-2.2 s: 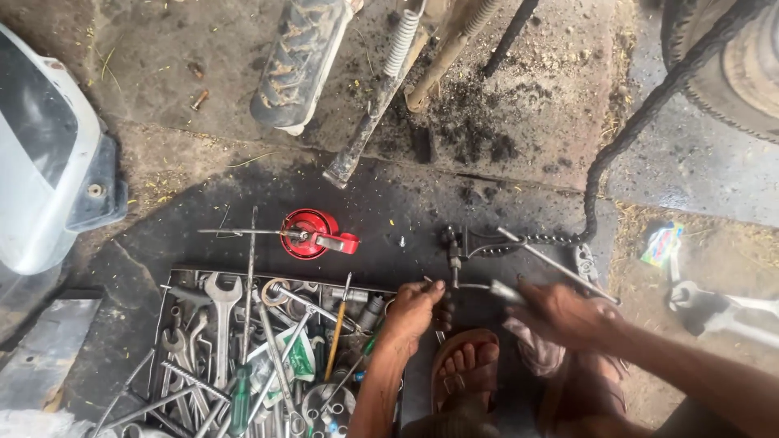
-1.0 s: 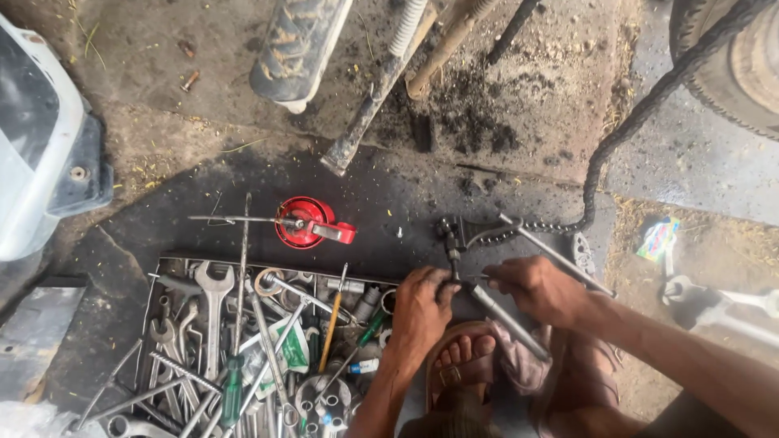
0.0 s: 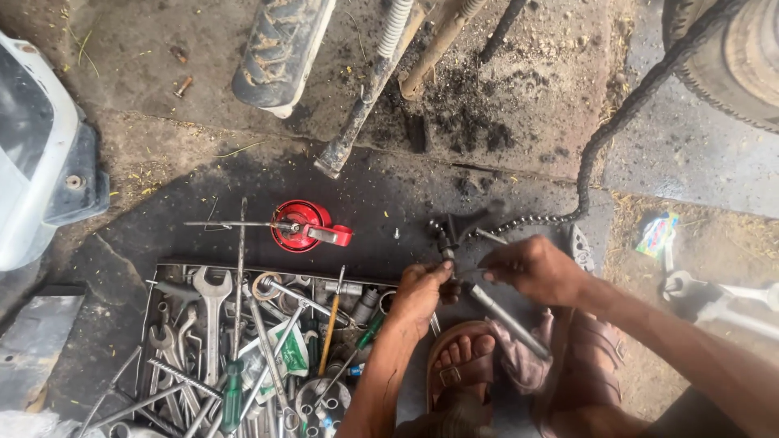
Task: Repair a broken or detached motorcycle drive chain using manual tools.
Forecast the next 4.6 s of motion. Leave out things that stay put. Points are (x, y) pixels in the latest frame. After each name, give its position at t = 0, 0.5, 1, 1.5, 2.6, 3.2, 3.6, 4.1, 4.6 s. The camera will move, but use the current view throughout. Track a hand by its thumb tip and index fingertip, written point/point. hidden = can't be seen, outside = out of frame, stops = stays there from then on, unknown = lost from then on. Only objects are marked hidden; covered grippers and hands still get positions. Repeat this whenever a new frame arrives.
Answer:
chain breaker tool: (448, 247) (445, 247) (443, 245) (428, 248) (436, 238) (443, 235) (461, 236) (431, 235) (436, 219)
motorcycle drive chain: (587, 164) (591, 165) (588, 165) (591, 165) (600, 158) (597, 143) (603, 139) (576, 142) (593, 130)
long thin steel rod: (493, 237) (493, 237) (493, 237) (493, 237) (493, 237) (493, 237) (493, 237) (586, 207) (650, 185)
left hand: (450, 266)/(456, 275) (443, 267)/(462, 271) (441, 266)/(460, 270) (430, 264)/(449, 277) (446, 254)/(447, 265) (455, 260)/(466, 268) (458, 273)/(467, 298) (446, 234)/(437, 214) (450, 194)/(438, 184)
right hand: (488, 270)/(483, 268) (495, 225)/(483, 219) (445, 216)/(437, 203) (405, 227)/(401, 217) (465, 199)/(459, 189) (484, 206)/(445, 207) (478, 201)/(474, 189) (574, 214)/(574, 205) (590, 222)/(588, 211)

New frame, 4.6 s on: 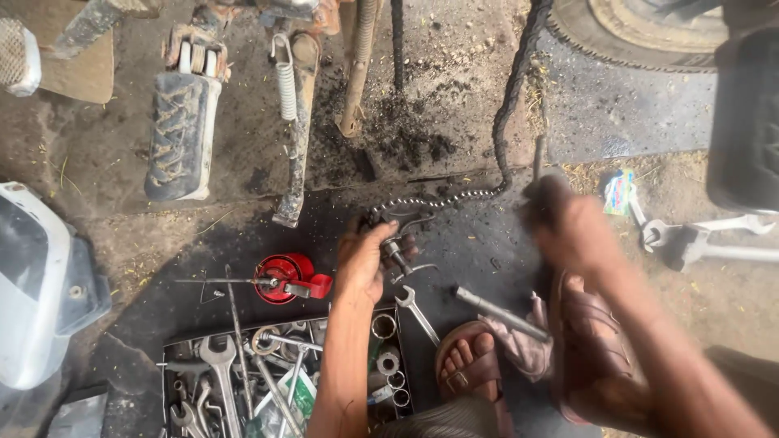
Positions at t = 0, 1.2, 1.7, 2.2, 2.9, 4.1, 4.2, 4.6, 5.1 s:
chain breaker tool: (394, 247) (410, 239) (408, 245) (414, 248) (410, 258) (462, 230) stops
motorcycle drive chain: (498, 134) (509, 132) (503, 136) (507, 133) (516, 134) (524, 128) (527, 128) (528, 130) (522, 124)
long thin steel rod: (538, 176) hidden hidden (355, 278) (354, 287) (381, 260) (382, 261) (389, 266) (405, 275)
left hand: (393, 224)/(383, 217) (422, 216)/(398, 201) (420, 228)/(391, 208) (422, 235)/(384, 216) (410, 238)/(399, 232) (438, 257)/(430, 232) stops
right hand: (528, 214)/(524, 204) (396, 264)/(396, 251) (408, 269)/(404, 254) (425, 298)/(434, 296) (407, 297)/(426, 279) (483, 252)/(478, 249) (491, 251)/(494, 240) (497, 243)/(497, 238) (505, 238)/(500, 235)

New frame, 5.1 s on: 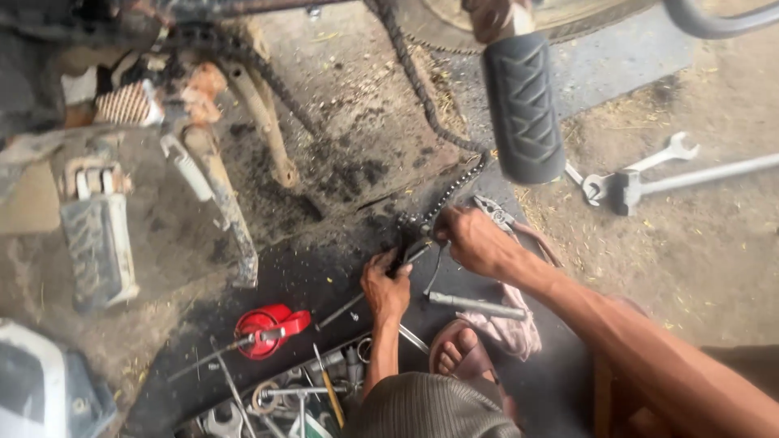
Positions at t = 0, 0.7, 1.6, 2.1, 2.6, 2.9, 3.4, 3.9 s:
right hand: (454, 236)/(448, 234) (446, 249)/(452, 240) (430, 281)/(429, 274) (422, 269)/(424, 263) (424, 270)/(418, 265) (426, 271)/(419, 262) (421, 269)/(420, 265) (433, 241)/(441, 237)

